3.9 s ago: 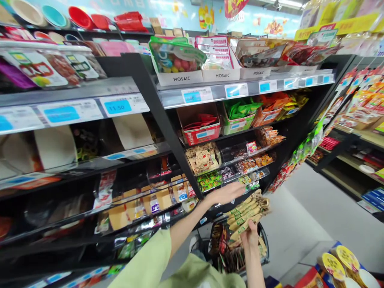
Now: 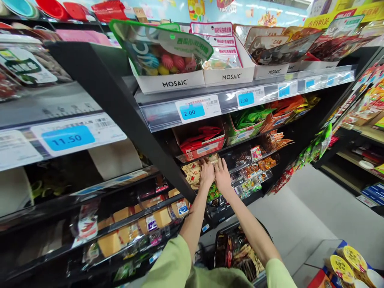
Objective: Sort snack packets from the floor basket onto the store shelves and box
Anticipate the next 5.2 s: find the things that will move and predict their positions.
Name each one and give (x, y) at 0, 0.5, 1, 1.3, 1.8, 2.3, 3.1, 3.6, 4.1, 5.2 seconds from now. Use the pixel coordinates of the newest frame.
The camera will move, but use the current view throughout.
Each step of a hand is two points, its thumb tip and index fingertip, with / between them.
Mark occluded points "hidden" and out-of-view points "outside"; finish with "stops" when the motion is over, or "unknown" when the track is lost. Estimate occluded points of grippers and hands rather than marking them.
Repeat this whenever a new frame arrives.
right hand: (216, 173)/(212, 164) (215, 176)/(216, 166) (216, 171)/(217, 162) (205, 178)/(202, 171) (204, 174)/(203, 171) (206, 171)/(204, 171) (209, 166)/(209, 167) (210, 179)/(211, 180) (212, 178)/(212, 178) (251, 207)/(249, 204)

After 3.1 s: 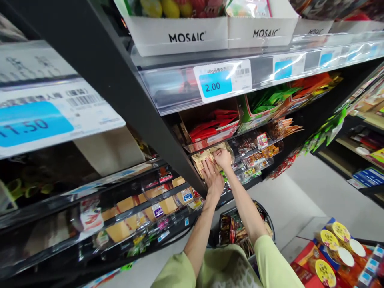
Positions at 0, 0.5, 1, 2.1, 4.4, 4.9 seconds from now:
left hand: (220, 175)/(214, 162) (221, 182)/(216, 169) (218, 174)/(212, 169) (238, 228)/(244, 215) unknown
right hand: (214, 153)/(215, 155) (217, 168)/(217, 169) (218, 167)/(218, 166) (259, 194)/(256, 191) (261, 231)/(268, 233) (261, 232)/(261, 235)

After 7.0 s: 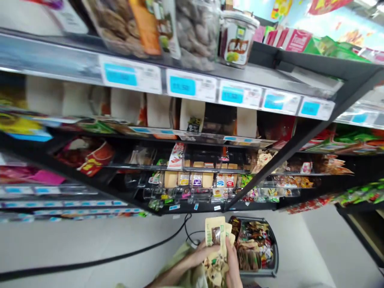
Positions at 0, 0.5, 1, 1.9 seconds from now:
second bunch of beige snack packets: (217, 248) (200, 248) (199, 240) (203, 229)
left hand: (220, 249)/(223, 241) (205, 241)/(209, 229) (195, 222)/(202, 214) (190, 218)/(196, 211)

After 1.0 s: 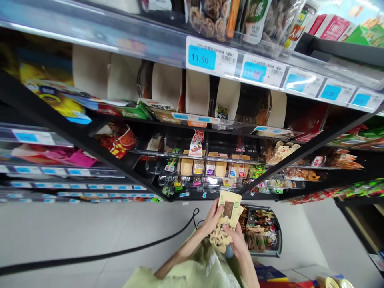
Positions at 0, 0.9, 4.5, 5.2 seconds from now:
second bunch of beige snack packets: (226, 219) (232, 210) (233, 225) (277, 220)
left hand: (223, 204)/(225, 198) (222, 200)/(223, 195) (230, 207)/(230, 203) (269, 224)/(257, 204)
right hand: (224, 226)/(226, 214) (237, 219)/(240, 209) (236, 218)/(244, 209) (280, 219)/(290, 221)

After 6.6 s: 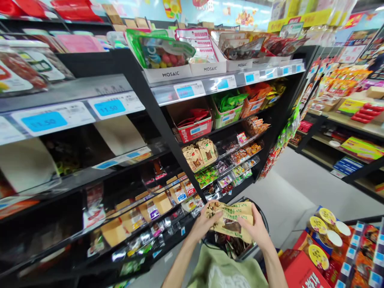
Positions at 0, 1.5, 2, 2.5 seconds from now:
second bunch of beige snack packets: (231, 219) (216, 203) (229, 212) (220, 227)
left hand: (221, 216)/(218, 205) (217, 208)/(210, 187) (227, 232)/(230, 202) (227, 249)/(231, 231)
right hand: (239, 220)/(243, 206) (225, 206)/(218, 206) (219, 221)/(225, 200) (213, 236)/(219, 221)

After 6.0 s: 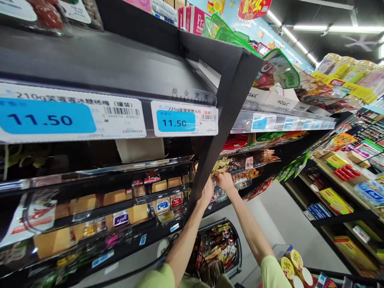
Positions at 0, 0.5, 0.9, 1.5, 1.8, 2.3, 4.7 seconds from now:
right hand: (216, 177)/(216, 179) (219, 174)/(223, 163) (217, 177)/(219, 163) (217, 167)/(217, 159) (216, 170)/(215, 163) (258, 209)/(254, 205) (229, 242)/(233, 250)

